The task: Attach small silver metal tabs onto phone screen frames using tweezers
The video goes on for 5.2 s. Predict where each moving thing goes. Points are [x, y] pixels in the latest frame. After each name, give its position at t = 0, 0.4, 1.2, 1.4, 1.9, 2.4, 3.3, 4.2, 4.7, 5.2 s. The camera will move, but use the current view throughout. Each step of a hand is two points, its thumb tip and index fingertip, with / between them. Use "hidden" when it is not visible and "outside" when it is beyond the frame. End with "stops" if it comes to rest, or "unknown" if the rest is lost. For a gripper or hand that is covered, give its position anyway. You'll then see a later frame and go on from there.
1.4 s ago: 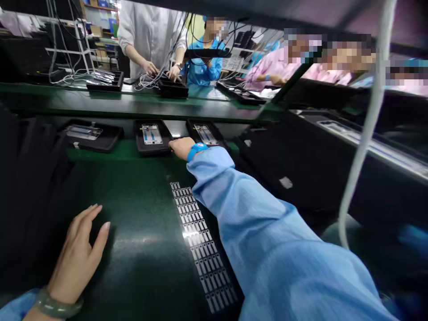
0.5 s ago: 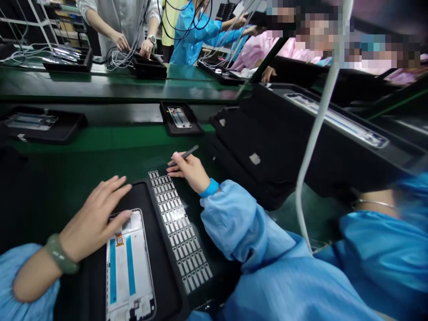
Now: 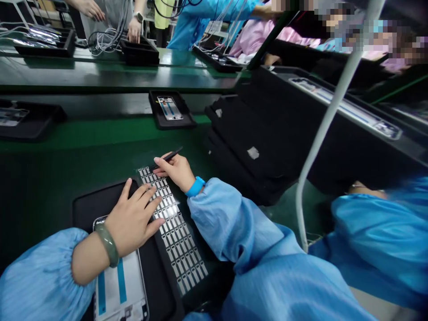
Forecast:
black tweezers: [167, 158] [166, 158] [172, 156] [175, 156] [179, 156] [169, 172] [165, 180] [131, 186] [125, 189] [126, 190]
small silver metal tab: hidden hidden hidden hidden hidden [153, 183] [142, 205] [112, 211] [108, 217] [109, 217]
left hand: [164, 218]/[163, 198] [164, 218]/[164, 198] [145, 196]/[148, 189] [156, 201]/[161, 195] [158, 195]/[156, 187] [161, 197]/[161, 200] [127, 198]/[124, 176] [103, 231]/[104, 211] [103, 245]/[107, 225] [103, 246]/[108, 226]
right hand: [154, 158]/[158, 161] [155, 158]/[157, 159] [162, 153]/[164, 155] [164, 153]/[167, 155] [168, 154]/[170, 156] [162, 170]/[165, 170] [150, 191]/[153, 186] [112, 194]/[120, 191] [107, 202]/[115, 198] [106, 206]/[115, 199]

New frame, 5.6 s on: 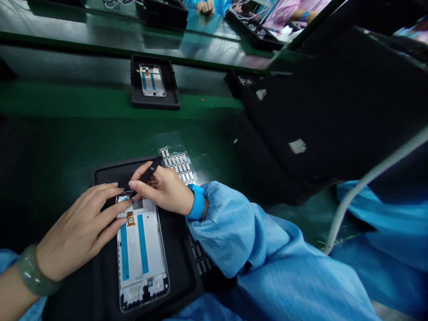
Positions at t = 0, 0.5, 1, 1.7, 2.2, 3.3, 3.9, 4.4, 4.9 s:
black tweezers: [147, 174] [153, 166] [149, 173] [147, 179] [150, 176] [143, 178] [156, 173] [161, 156] [148, 161]
left hand: [120, 220]/[131, 201] [124, 219]/[132, 200] [123, 218]/[130, 197] [124, 217]/[131, 198] [127, 224]/[132, 198] [127, 226]/[131, 197] [127, 226]/[130, 198] [125, 221]/[126, 188] [130, 189]/[126, 191]
right hand: [130, 186]/[134, 181] [133, 173]/[137, 166] [132, 182]/[132, 174] [132, 185]/[128, 177] [133, 182]/[134, 176] [127, 185]/[126, 179] [137, 178]/[136, 175] [153, 157]/[146, 152] [146, 169]/[145, 156]

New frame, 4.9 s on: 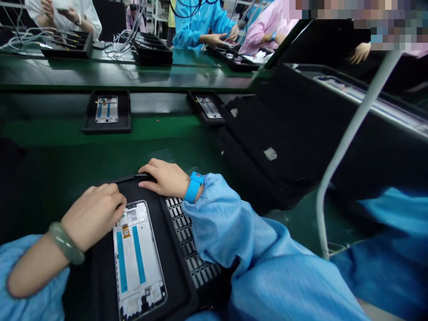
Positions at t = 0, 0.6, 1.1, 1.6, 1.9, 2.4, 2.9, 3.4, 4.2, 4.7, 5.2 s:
black tray with phone screen frame: [139, 254] [133, 212] [92, 104] stops
black tray with phone screen frame: [108, 111] [100, 105] [89, 157] [115, 226] [112, 232] stops
black tweezers: [142, 177] [154, 150] [161, 117] [181, 156] [173, 154] [171, 156] [172, 155] [156, 162] [114, 168] [113, 174] [112, 176]
small silver metal tab: hidden hidden hidden hidden hidden hidden [156, 170] [127, 186] [92, 193] stops
left hand: [125, 202]/[122, 205] [98, 121]/[95, 123] [94, 208]/[100, 192] [155, 294]/[153, 274] [168, 217]/[165, 193] [166, 206]/[168, 191] [166, 205]/[167, 191] [135, 188]/[132, 201] [105, 221]/[100, 202] [103, 220]/[99, 204] [103, 219]/[106, 200]
right hand: [140, 184]/[139, 173] [153, 152]/[153, 149] [155, 119]/[155, 126] [169, 157]/[174, 157] [161, 156]/[166, 157] [160, 158]/[164, 160] [161, 155]/[165, 157] [136, 167]/[143, 166] [93, 176]/[105, 173] [98, 181]/[105, 179] [97, 184]/[104, 182]

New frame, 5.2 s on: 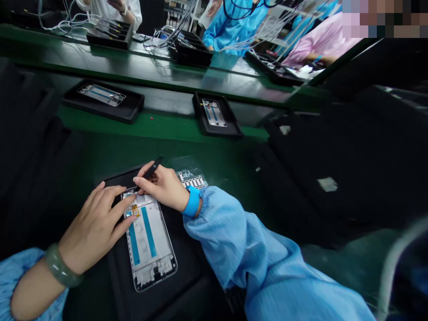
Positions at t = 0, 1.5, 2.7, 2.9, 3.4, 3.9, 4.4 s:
black tweezers: [148, 174] [137, 174] [146, 173] [146, 173] [145, 174] [137, 173] [142, 175]
left hand: [131, 216]/[136, 197] [132, 215]/[134, 194] [134, 223]/[135, 196] stops
right hand: [134, 180]/[138, 178] [131, 182]/[128, 179] [132, 181]/[134, 178] [132, 180]/[134, 177] [131, 181]/[132, 179] stops

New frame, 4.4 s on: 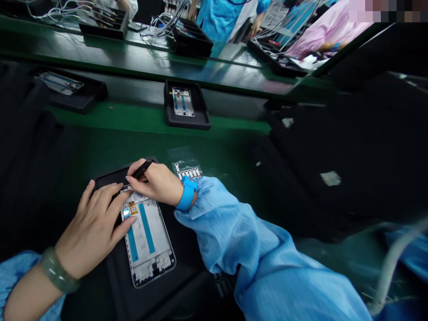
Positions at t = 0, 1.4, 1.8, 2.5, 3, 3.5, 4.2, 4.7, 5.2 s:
black tray with phone screen frame: [147, 235] [147, 235] [147, 235] [147, 235] [147, 235] [147, 235] [132, 132] [80, 95] [80, 95]
black tray with phone screen frame: [185, 103] [185, 103] [185, 103] [185, 103] [185, 103] [185, 103] [185, 103] [150, 95] [182, 100]
black tweezers: [139, 171] [153, 153] [146, 161] [137, 171] [141, 167] [165, 153] [182, 95] [171, 107] [203, 106]
left hand: [132, 218]/[130, 192] [127, 205]/[128, 192] [129, 209]/[129, 192] [130, 212]/[128, 192] [132, 216]/[129, 192] [132, 215]/[130, 192] [112, 193]/[105, 167] [117, 192]/[114, 174] [117, 191]/[118, 178]
right hand: [126, 178]/[127, 176] [136, 154]/[137, 162] [127, 166]/[132, 168] [121, 176]/[125, 175] [124, 172]/[129, 172] [145, 149]/[141, 156] [177, 103]/[180, 106] [165, 115]/[176, 114] [205, 113]/[208, 114]

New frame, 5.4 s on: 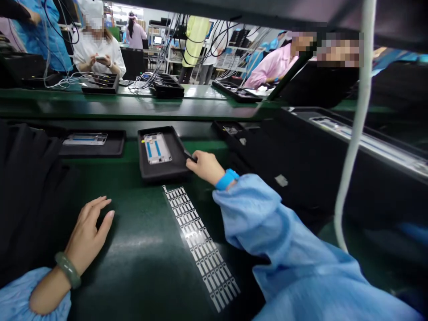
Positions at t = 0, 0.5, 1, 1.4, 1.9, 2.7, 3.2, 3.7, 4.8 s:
black tray with phone screen frame: [160, 152] [135, 268] stops
black tweezers: [190, 156] [202, 254] [182, 174] [177, 177] [179, 174] [154, 189] [135, 193] [132, 195] [131, 191]
small silver metal tab: hidden hidden hidden hidden [163, 188] [134, 217] [117, 217] stops
left hand: [111, 215]/[111, 201] [104, 211]/[105, 196] [180, 231]/[177, 209] [181, 229]/[178, 211] [180, 228]/[179, 211] [134, 220]/[133, 227] [120, 245]/[115, 227] [120, 246]/[115, 228] [119, 245]/[119, 220]
right hand: [188, 162]/[191, 164] [194, 252]/[194, 258] [169, 176]/[175, 176] [167, 176]/[172, 178] [169, 174]/[173, 176] [140, 193]/[146, 192] [117, 199]/[126, 198] [114, 203]/[125, 200] [117, 197]/[123, 194]

